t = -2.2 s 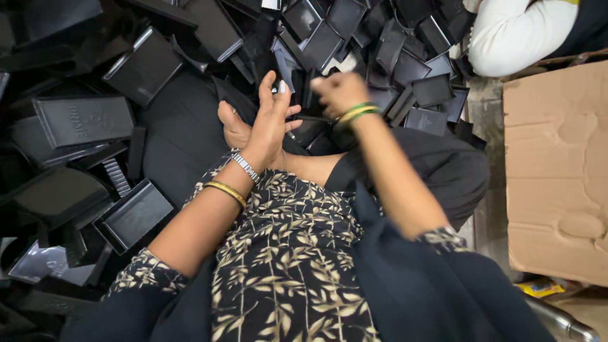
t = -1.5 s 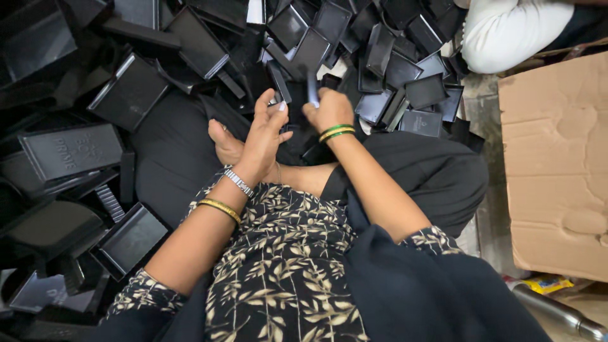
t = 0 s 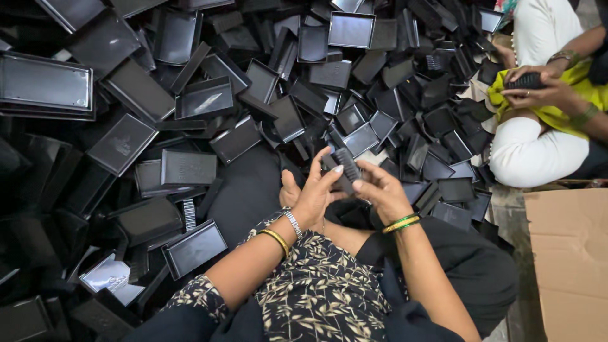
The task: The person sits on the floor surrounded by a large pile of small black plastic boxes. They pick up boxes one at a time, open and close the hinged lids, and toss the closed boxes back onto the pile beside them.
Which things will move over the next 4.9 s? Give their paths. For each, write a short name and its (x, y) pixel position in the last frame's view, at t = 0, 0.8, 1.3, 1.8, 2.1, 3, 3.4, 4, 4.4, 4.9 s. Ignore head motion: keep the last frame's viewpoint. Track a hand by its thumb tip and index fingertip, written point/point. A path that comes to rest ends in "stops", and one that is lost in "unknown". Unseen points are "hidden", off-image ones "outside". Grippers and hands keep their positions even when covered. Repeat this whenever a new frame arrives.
small black plastic box: (342, 169) (361, 189) hidden hidden hidden hidden hidden hidden hidden hidden
small black plastic box: hidden hidden (387, 178) (390, 169) (368, 174) (349, 167) (349, 170) (356, 179) hidden hidden
left hand: (336, 170)/(330, 150) (342, 175)/(351, 172) (290, 171)/(327, 159) (313, 175)/(326, 165) (336, 187)/(336, 172) (321, 165)/(323, 150) (343, 173)/(328, 148) (338, 167)/(345, 159) (292, 169)/(315, 154) (304, 173)/(337, 170)
right hand: (358, 183)/(356, 165) (368, 196)/(362, 188) outside/(588, 179) (383, 183)/(387, 165) (381, 173)/(377, 161) (375, 165)/(380, 156) (366, 181)/(363, 166) (363, 194)/(358, 185) (604, 192)/(574, 164) (363, 192)/(363, 183)

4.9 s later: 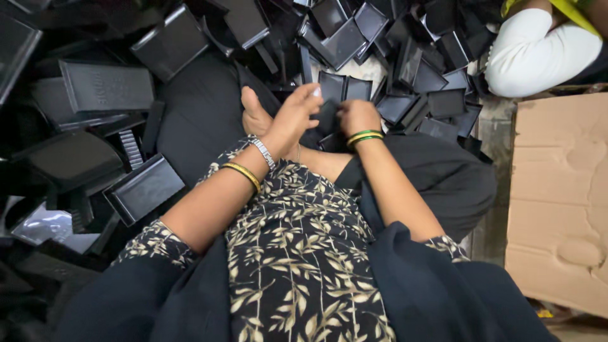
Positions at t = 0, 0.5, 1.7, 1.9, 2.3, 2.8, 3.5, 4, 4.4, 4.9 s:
small black plastic box: (328, 116) (289, 90) (319, 90) (321, 89) (318, 91) (331, 123) (565, 84) hidden hidden hidden
left hand: (273, 89)/(312, 83) (303, 96)/(298, 69) (303, 90)/(294, 66) (311, 90)/(304, 63) (311, 94)/(305, 68) (312, 105)/(319, 102) (300, 87)/(302, 77) (248, 91)/(281, 71) (304, 90)/(287, 71) (268, 88)/(282, 70)
right hand: (342, 109)/(343, 99) (305, 48)/(301, 57) (338, 102)/(337, 81) (336, 100)/(333, 76) (316, 112)/(320, 83) (339, 125)/(331, 116) (551, 110)/(532, 103) (291, 113)/(292, 103) (301, 118)/(302, 116) (328, 95)/(330, 83)

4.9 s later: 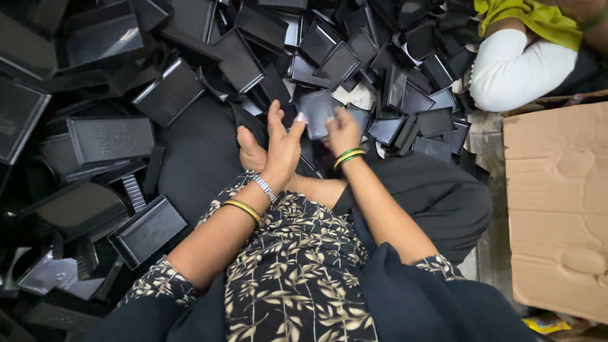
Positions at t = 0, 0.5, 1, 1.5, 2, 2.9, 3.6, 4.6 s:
small black plastic box: (317, 112) (302, 117) (300, 120) (295, 118) (308, 119) (321, 132) hidden hidden
ribbed black plastic box lid: hidden hidden (341, 89) (355, 99) (313, 112) (322, 130) hidden hidden
small black plastic box: hidden hidden hidden hidden hidden hidden (326, 144) (309, 135)
left hand: (264, 119)/(275, 101) (284, 118)/(289, 98) (296, 116)/(281, 96) (290, 114)/(281, 95) (275, 107)/(294, 97) (298, 117)/(308, 108) (281, 110)/(264, 96) (284, 117)/(318, 123)
right hand: (321, 121)/(322, 109) (305, 64)/(307, 57) (328, 97)/(346, 81) (343, 102)/(352, 89) (313, 148)/(314, 107) (328, 145)/(322, 128) (465, 113)/(457, 111) (430, 70)/(428, 67)

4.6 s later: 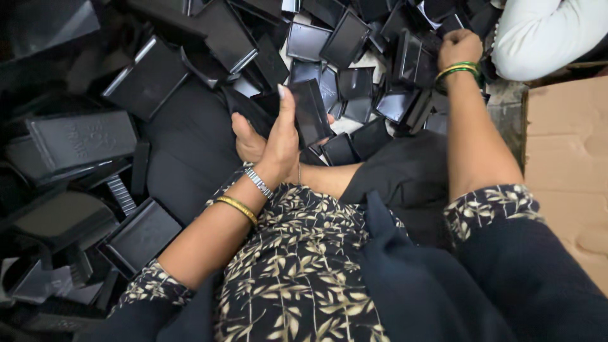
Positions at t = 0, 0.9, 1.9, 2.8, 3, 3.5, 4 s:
small black plastic box: (310, 112) (303, 114) (307, 97) (327, 98) (333, 105) (450, 83) hidden
ribbed black plastic box lid: hidden (382, 38) (315, 93) (331, 96) (335, 107) (452, 84) hidden
left hand: (282, 93)/(319, 98) (283, 88)/(299, 74) (314, 106)/(303, 69) (328, 111)/(318, 74) (325, 106)/(319, 76) (298, 93)/(301, 78) (302, 95)/(301, 80)
right hand: (446, 30)/(444, 26) (382, 50)/(394, 35) (318, 122)/(319, 87) (337, 121)/(332, 93) (326, 134)/(328, 100) (472, 98)/(458, 96) (357, 103)/(381, 83)

